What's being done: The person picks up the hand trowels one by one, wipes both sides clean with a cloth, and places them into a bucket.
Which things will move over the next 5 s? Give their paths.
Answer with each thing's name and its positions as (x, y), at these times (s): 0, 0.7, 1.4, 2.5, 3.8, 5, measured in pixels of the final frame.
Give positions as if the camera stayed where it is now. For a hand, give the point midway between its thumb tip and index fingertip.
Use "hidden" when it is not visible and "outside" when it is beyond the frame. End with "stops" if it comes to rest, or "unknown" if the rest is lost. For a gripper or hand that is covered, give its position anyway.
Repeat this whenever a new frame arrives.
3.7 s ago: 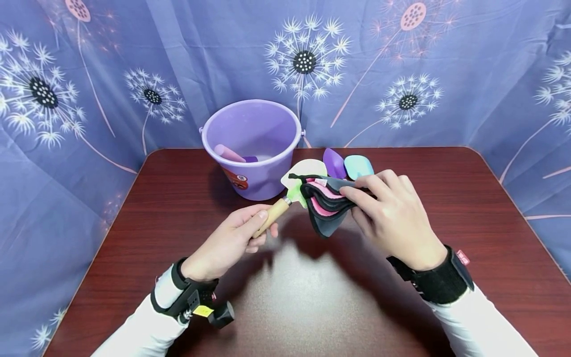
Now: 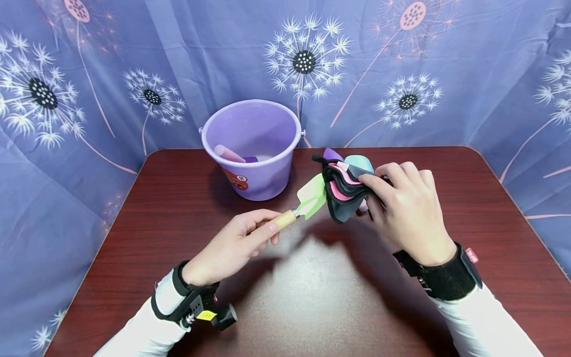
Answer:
green trowel with wooden handle: (299, 210) (296, 206) (289, 199) (298, 216) (300, 217) (295, 203)
folded grey and pink cloth: (345, 188) (347, 188) (328, 206) (324, 212) (347, 191) (328, 208)
right hand: (371, 183) (372, 185) (348, 201) (348, 203) (371, 186) (349, 201)

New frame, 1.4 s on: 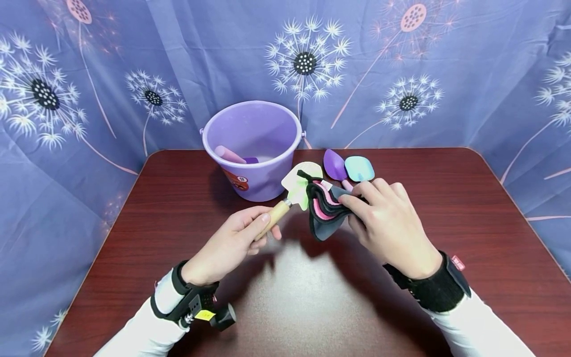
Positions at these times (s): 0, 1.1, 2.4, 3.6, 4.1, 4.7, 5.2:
green trowel with wooden handle: (290, 200) (298, 217) (301, 218) (295, 204) (284, 191) (251, 146) (245, 139)
folded grey and pink cloth: (328, 207) (324, 213) (347, 192) (329, 209) (324, 215) stops
left hand: (279, 224) (290, 232) (289, 236) (286, 224) (272, 213) (246, 161) (229, 148)
right hand: (349, 202) (348, 204) (372, 187) (349, 202) stops

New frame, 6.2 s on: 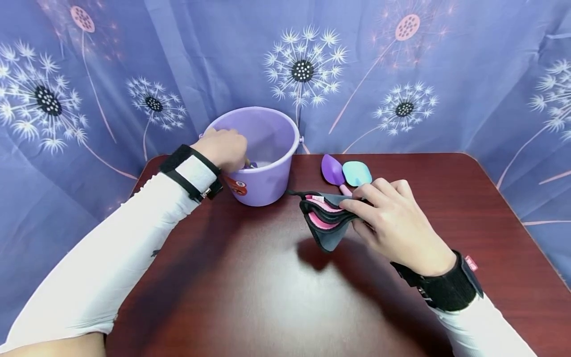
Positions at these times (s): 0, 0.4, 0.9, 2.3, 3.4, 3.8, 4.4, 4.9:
purple trowel with pink handle: (340, 182) (340, 182) (340, 182) (340, 182) (340, 181) (331, 178) (319, 178) (315, 184)
folded grey and pink cloth: (327, 219) (329, 217) (338, 200) (377, 163) (374, 165) (373, 166) (369, 168) (358, 177)
left hand: (247, 161) (243, 167) (250, 138) (334, 197) (345, 200) (328, 184) (313, 188) (304, 198)
right hand: (351, 209) (353, 207) (364, 195) (398, 173) (394, 176) (394, 177) (392, 177) (385, 182)

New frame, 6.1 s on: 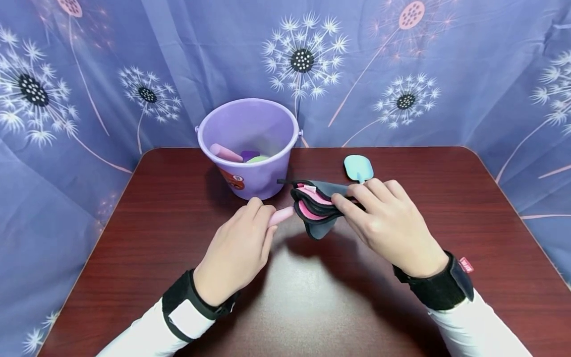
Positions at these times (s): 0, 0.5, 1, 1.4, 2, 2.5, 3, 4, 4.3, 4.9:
purple trowel with pink handle: (291, 211) (294, 214) (292, 209) (290, 202) (289, 198) (294, 200) (296, 203) (295, 206) (297, 201) (293, 195)
folded grey and pink cloth: (318, 206) (318, 206) (333, 191) (343, 183) (335, 190) (326, 203) (321, 210) (319, 214) (324, 208) (338, 195)
right hand: (343, 200) (343, 200) (356, 189) (370, 182) (360, 189) (347, 201) (341, 208) (339, 208) (344, 202) (361, 191)

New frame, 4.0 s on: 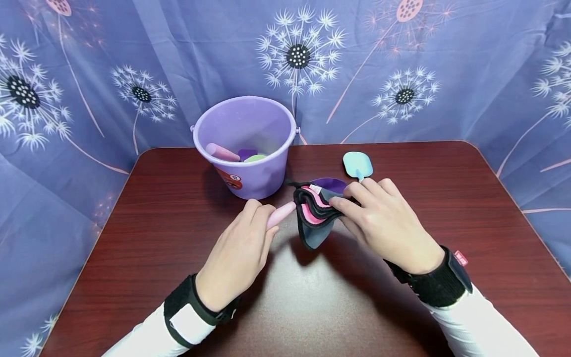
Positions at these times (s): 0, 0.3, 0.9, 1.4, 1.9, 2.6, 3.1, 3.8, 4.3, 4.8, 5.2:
purple trowel with pink handle: (293, 205) (295, 201) (290, 195) (287, 189) (287, 190) (294, 195) (298, 199) (293, 197) (290, 196) (292, 201) (296, 206)
folded grey and pink cloth: (317, 213) (322, 207) (336, 194) (339, 190) (333, 195) (318, 216) (317, 224) (333, 209) (342, 201) (342, 202) (334, 209)
left hand: (279, 222) (278, 221) (272, 215) (269, 211) (270, 210) (276, 215) (280, 218) (274, 216) (272, 214) (273, 219) (278, 222)
right hand: (338, 207) (343, 201) (359, 189) (363, 190) (354, 197) (342, 216) (336, 222) (353, 208) (364, 200) (364, 199) (357, 205)

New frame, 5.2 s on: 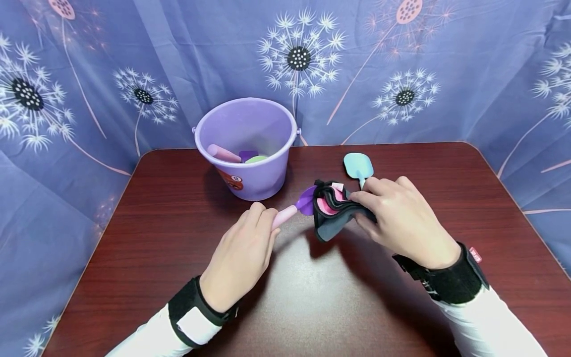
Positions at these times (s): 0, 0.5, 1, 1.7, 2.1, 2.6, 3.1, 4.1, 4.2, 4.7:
purple trowel with pink handle: (297, 206) (300, 211) (297, 211) (298, 207) (292, 200) (290, 196) (292, 197) (293, 193) (292, 194) (296, 209)
folded grey and pink cloth: (335, 209) (325, 216) (319, 219) (328, 211) (342, 199) (347, 194) (338, 201) (315, 213) (313, 212) (320, 208)
right hand: (358, 206) (346, 213) (340, 213) (349, 205) (360, 196) (367, 193) (358, 203) (338, 211) (338, 209) (343, 199)

